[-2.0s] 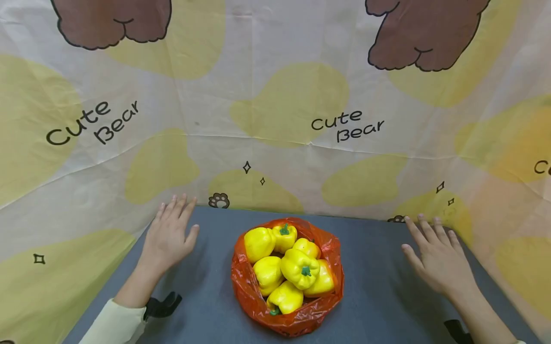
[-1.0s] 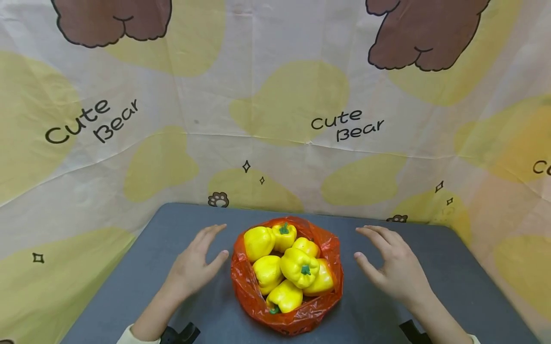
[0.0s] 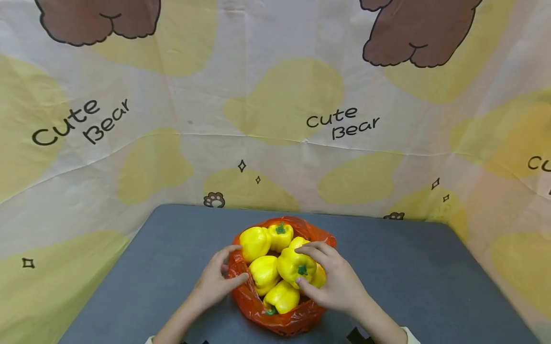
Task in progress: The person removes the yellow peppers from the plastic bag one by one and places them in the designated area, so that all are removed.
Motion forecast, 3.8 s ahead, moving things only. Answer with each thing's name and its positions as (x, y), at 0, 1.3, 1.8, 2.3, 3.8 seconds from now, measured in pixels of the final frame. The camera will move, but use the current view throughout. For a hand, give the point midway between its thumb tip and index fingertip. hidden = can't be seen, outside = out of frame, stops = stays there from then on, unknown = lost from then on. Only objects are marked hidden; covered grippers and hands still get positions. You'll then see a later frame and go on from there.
yellow bell pepper: (296, 267) (293, 264) (297, 261) (304, 254) (361, 230)
right hand: (293, 268) (284, 268) (287, 263) (297, 252) (356, 225)

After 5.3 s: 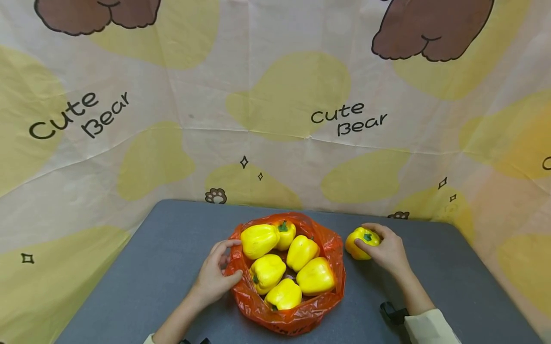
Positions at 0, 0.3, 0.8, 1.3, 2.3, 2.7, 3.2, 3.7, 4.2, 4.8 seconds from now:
right hand: (356, 234) (356, 233) (359, 231) (359, 227) (327, 226) (297, 228) (271, 232) (261, 235) stops

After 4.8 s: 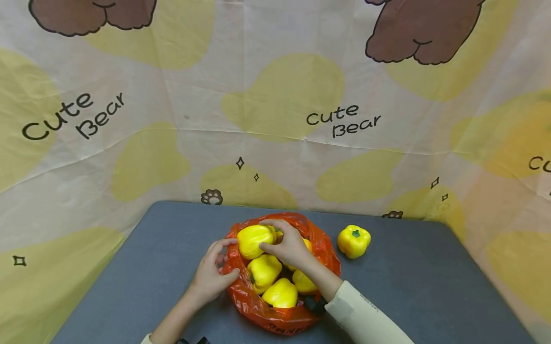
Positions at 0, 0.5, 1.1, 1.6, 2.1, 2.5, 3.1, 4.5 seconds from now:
yellow bell pepper: (256, 241) (261, 239) (270, 237) (279, 234) (301, 229) (325, 224) (356, 219) (399, 236)
right hand: (256, 234) (261, 234) (272, 232) (282, 230) (306, 226) (331, 222) (363, 218) (406, 234)

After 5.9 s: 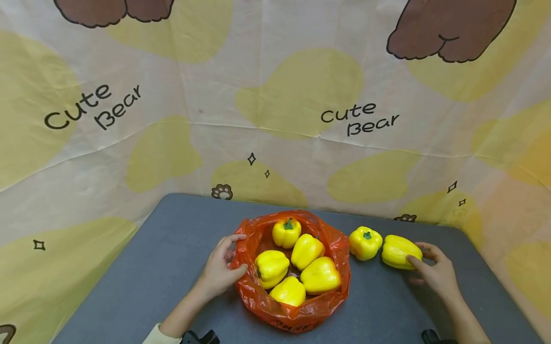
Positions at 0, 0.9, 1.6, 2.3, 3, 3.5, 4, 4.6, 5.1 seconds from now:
right hand: (410, 251) (410, 252) (409, 246) (394, 237) (367, 234) (342, 234) (308, 241) (276, 252) (266, 260)

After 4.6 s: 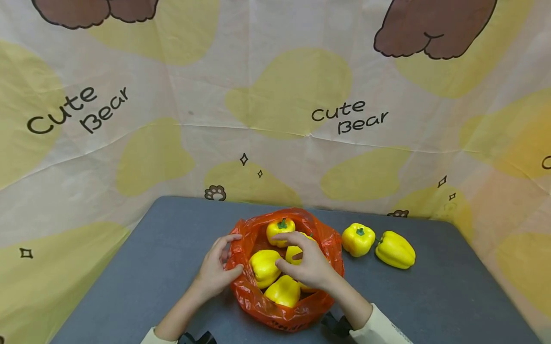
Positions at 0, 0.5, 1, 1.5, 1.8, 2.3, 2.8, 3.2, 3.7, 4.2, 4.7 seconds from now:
yellow bell pepper: (265, 268) (265, 268) (264, 268) (264, 269) (266, 268) (268, 265) (274, 260) (280, 258) (287, 255) (307, 250) (326, 246)
right hand: (270, 251) (260, 260) (255, 262) (254, 264) (254, 264) (259, 260) (265, 255) (270, 253) (279, 250) (299, 246) (321, 241)

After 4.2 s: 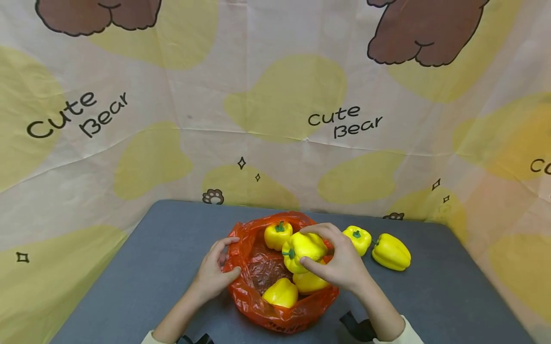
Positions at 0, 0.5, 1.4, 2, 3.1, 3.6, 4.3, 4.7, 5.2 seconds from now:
yellow bell pepper: (304, 251) (323, 247) (356, 249) (365, 257) (359, 267) (359, 269) stops
right hand: (296, 247) (318, 242) (350, 244) (359, 250) (351, 260) stops

